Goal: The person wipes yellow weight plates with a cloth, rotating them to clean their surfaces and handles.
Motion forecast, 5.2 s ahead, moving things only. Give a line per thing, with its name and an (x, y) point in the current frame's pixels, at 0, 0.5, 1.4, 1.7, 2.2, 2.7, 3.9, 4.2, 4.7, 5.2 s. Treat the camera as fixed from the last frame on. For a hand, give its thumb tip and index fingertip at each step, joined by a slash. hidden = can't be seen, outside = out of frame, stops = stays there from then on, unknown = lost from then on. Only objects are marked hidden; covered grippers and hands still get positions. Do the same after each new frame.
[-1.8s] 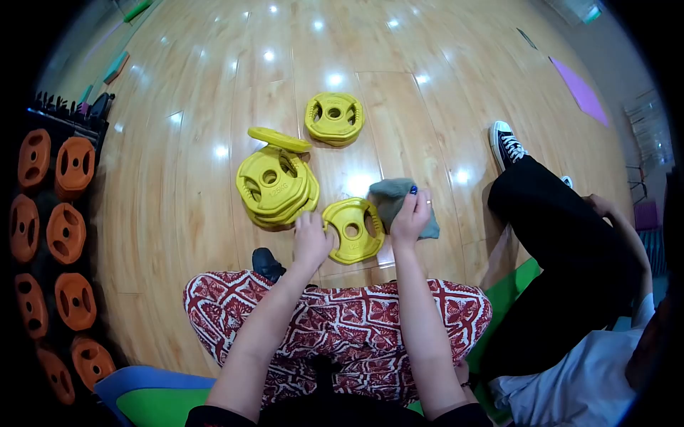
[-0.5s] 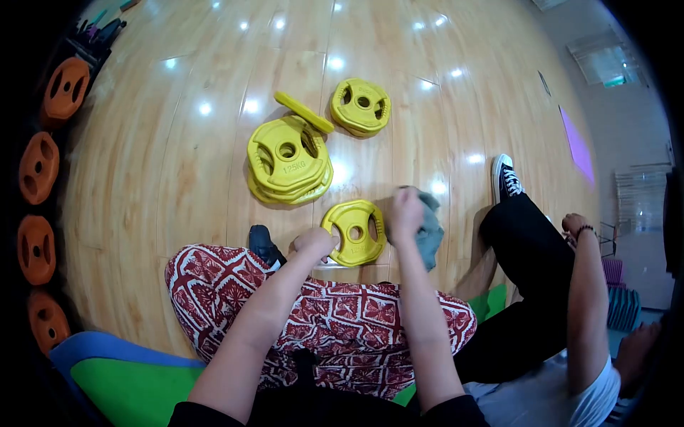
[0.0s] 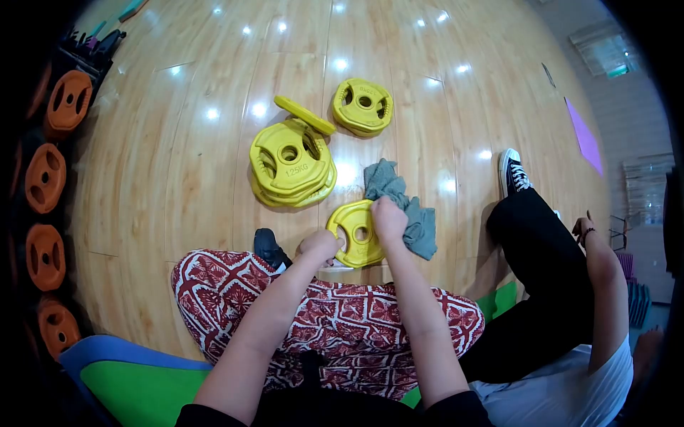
grey-green cloth: (403, 207) (394, 209) (413, 202) (397, 212) (426, 206) (396, 219) (380, 206) (378, 205) (390, 210) (374, 208)
left hand: (341, 242)/(331, 254) (340, 242)/(330, 255) (340, 242)/(331, 253) (341, 240)/(331, 254) (350, 224)/(336, 222) (366, 248)/(355, 239) (363, 251)/(352, 244) (367, 249)/(356, 240) (362, 255)/(350, 249) (365, 251)/(355, 243)
right hand: (374, 203)/(378, 209) (359, 206)/(364, 210) (410, 203)/(413, 205) (346, 206)/(350, 209) (458, 186)/(447, 194) (375, 233)/(382, 235) (404, 200)/(404, 210) (389, 204)/(392, 213) (361, 234)/(373, 244) (391, 201)/(392, 214)

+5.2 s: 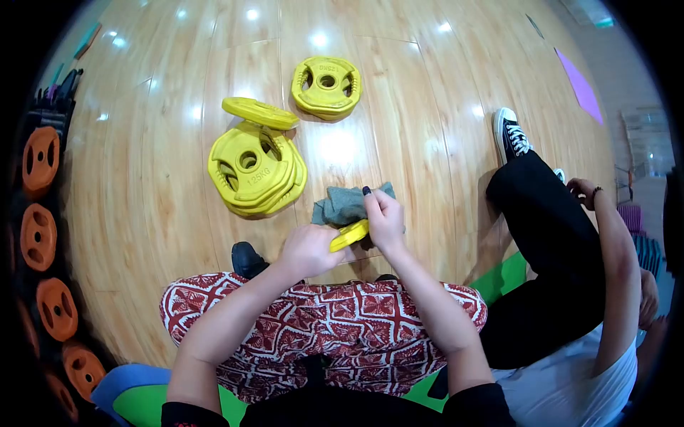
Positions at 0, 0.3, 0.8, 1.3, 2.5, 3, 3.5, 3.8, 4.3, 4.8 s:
grey-green cloth: (348, 204) (357, 209) (348, 211) (357, 212) (345, 217) (349, 211) (365, 212) (360, 212) (369, 216) (363, 212)
left hand: (344, 254)/(333, 245) (341, 255)/(336, 249) (343, 252)/(337, 246) (353, 245)/(340, 245) (349, 256)/(341, 249) (352, 248)/(342, 242) (341, 246)/(335, 238) (345, 238)/(336, 223) (341, 243)/(341, 229) (341, 238)/(343, 221)
right hand: (366, 194)/(370, 207) (323, 238)/(336, 247) (325, 236)/(355, 245) (338, 211)/(358, 226) (360, 201)/(372, 207) (359, 193)/(377, 202) (333, 219)/(350, 226) (374, 187)/(387, 196) (328, 227)/(341, 233) (378, 179)/(393, 185)

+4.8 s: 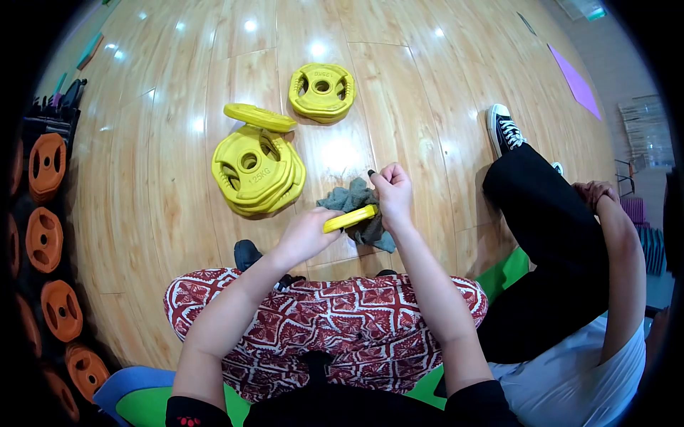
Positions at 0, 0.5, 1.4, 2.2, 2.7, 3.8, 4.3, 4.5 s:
yellow weight plate: (349, 218) (343, 212) (324, 233) (325, 232) (326, 229) (326, 231) (326, 233) (338, 227)
grey-green cloth: (358, 206) (365, 220) (355, 195) (341, 200) (354, 194) (345, 203) (340, 202) (329, 215)
left hand: (338, 231)/(340, 215) (331, 218)/(324, 206) (311, 214)/(314, 212) (306, 213)/(303, 232) (306, 223)/(293, 246) (308, 245)/(293, 239) (309, 252)/(296, 242) (300, 250)/(292, 244)
right hand: (371, 174)/(385, 179) (369, 179)/(357, 186) (324, 222)/(324, 195) (327, 227)/(324, 201) (333, 218)/(349, 213) (345, 236)/(355, 228) (365, 228)/(373, 216) (318, 266)/(317, 259)

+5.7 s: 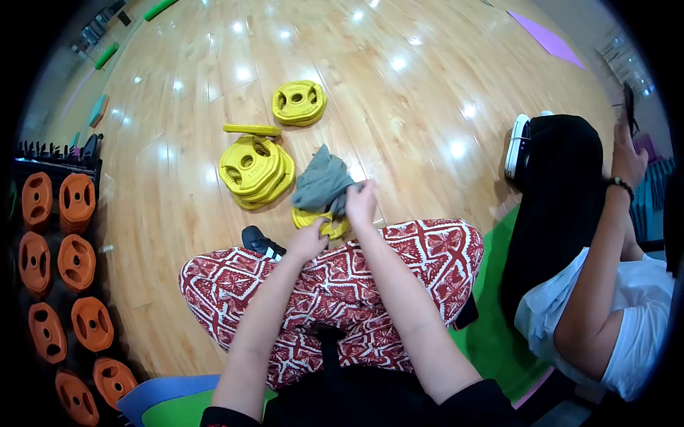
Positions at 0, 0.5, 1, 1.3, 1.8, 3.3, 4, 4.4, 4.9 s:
yellow weight plate: (321, 217) (319, 211) (320, 209) (321, 207) (319, 208) (321, 208) (321, 207) (330, 200) (330, 199)
grey-green cloth: (323, 184) (326, 181) (328, 162) (340, 160) (336, 169) (353, 170) (350, 168) (351, 177) (351, 175)
left hand: (327, 238)/(326, 221) (333, 243)/(331, 235) (335, 244)/(333, 229) (337, 244)/(333, 227) (335, 249)/(334, 229) (333, 247)/(332, 225) (315, 236)/(305, 242) (323, 240)/(317, 235) (310, 222)/(300, 195)
right hand: (349, 189)/(357, 186) (328, 215)/(334, 216) (328, 179)/(335, 183) (360, 160)/(365, 168) (318, 189)/(323, 199) (345, 218)/(349, 212) (346, 196)/(348, 193) (332, 234)/(338, 231) (336, 231)/(339, 229)

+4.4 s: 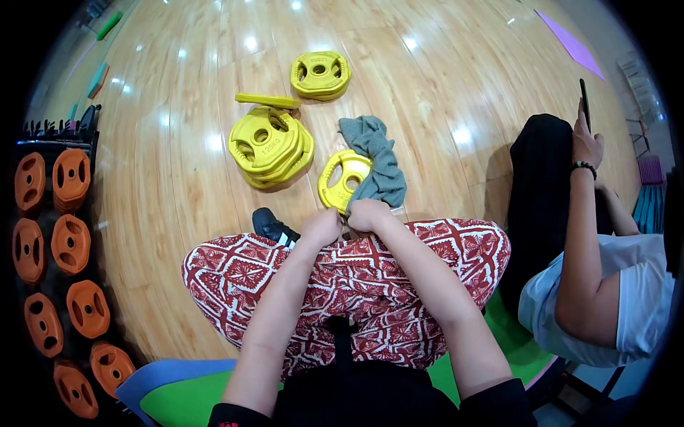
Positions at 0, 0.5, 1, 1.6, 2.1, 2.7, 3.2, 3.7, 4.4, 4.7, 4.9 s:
yellow weight plate: (351, 184) (352, 183) (350, 180) (340, 155) (342, 170) stops
grey-green cloth: (376, 161) (377, 159) (376, 159) (369, 125) (368, 132) (359, 125) (370, 130) stops
left hand: (340, 226)/(334, 220) (329, 206)/(319, 176) (330, 209)/(321, 180) (329, 207)/(319, 173) (340, 216)/(337, 191) (337, 211)/(336, 196) (341, 212)/(336, 196) (338, 217)/(337, 195) (341, 213)/(336, 196) (338, 210)/(337, 195) (338, 208)/(338, 193)
right hand: (353, 221)/(357, 217) (356, 219)/(358, 216) (356, 216)/(357, 215) (378, 165)/(381, 163) (367, 180)/(372, 179) (391, 156)/(396, 157) (376, 168)/(380, 167) (373, 174)/(375, 176) (377, 179)/(380, 180) (376, 162)/(379, 165) (376, 157)/(378, 162)

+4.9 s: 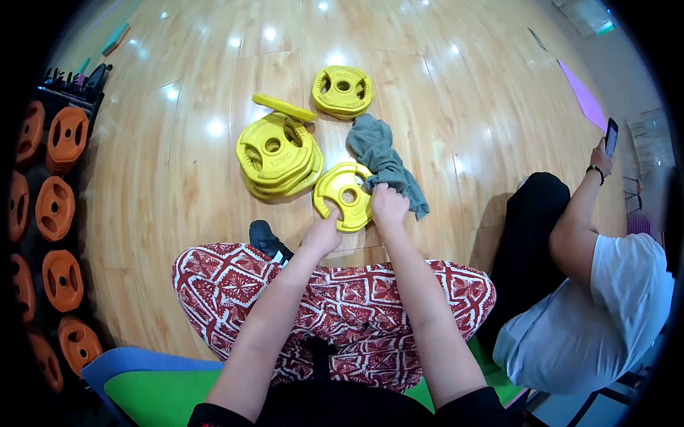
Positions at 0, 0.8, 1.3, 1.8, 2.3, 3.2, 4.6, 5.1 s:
left hand: (336, 232)/(338, 217) (340, 233)/(340, 218) (347, 247)/(345, 235) (342, 245)/(343, 234) (345, 241)/(344, 231) (355, 234)/(348, 224) (352, 233)/(353, 223) (337, 246)/(344, 220)
right hand: (382, 189)/(383, 193) (380, 184)/(384, 190) (376, 203)/(381, 207) (376, 187)/(381, 193) (374, 199)/(380, 204) (371, 190)/(378, 199) (371, 189)/(378, 196) (366, 211)/(375, 217)

